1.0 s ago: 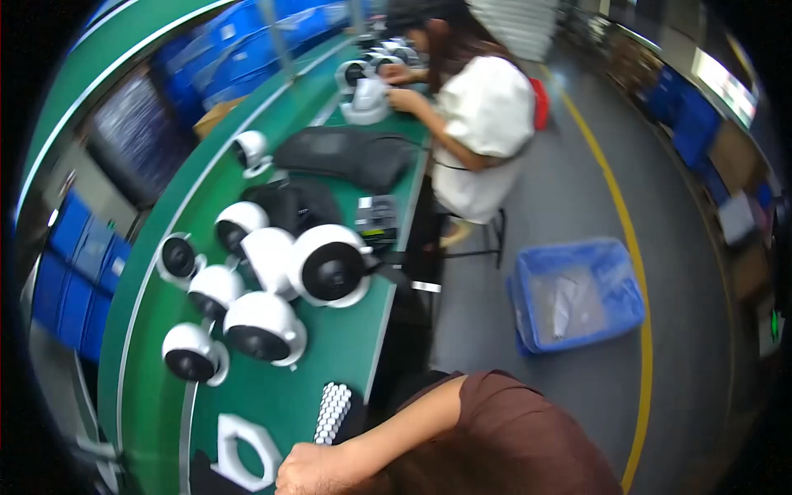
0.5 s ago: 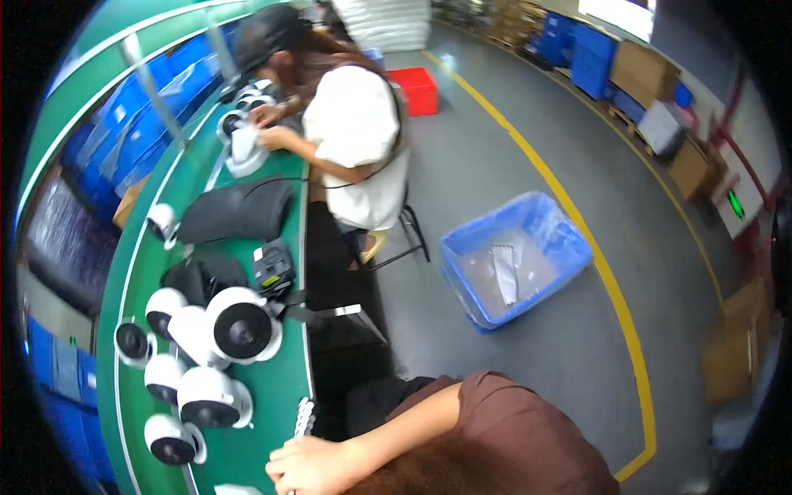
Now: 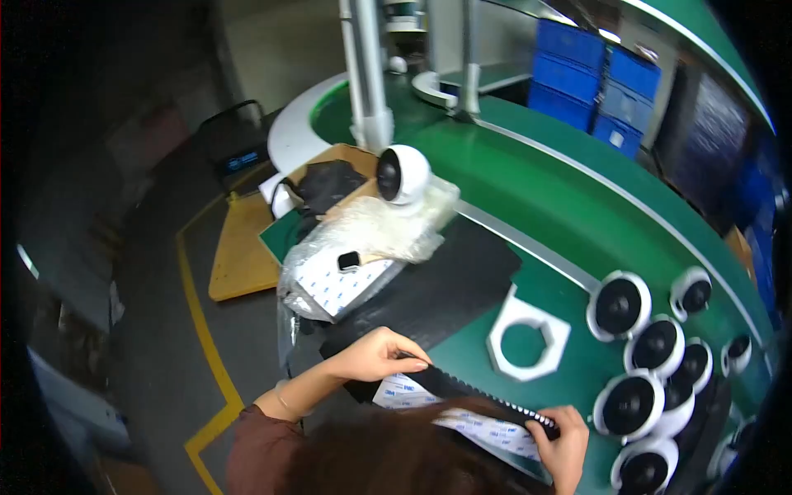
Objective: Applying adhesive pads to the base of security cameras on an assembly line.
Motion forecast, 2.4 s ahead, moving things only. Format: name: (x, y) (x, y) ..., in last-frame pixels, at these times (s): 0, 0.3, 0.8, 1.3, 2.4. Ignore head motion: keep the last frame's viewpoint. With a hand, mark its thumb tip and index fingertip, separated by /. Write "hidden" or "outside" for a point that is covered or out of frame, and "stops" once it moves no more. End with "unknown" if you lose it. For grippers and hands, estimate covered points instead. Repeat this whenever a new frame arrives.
black adhesive pad strip with white 3M backing: (476, 406) (484, 402) (494, 396) (508, 405) (500, 396)
left hand: (423, 368)/(430, 364) (433, 355)/(435, 354) (441, 324)/(445, 324) (460, 323)/(464, 325) (467, 339)/(473, 342)
right hand: (532, 424)/(540, 415) (544, 428)/(550, 418) (549, 438)/(563, 427) (614, 462)/(624, 443) (519, 400)/(525, 374)

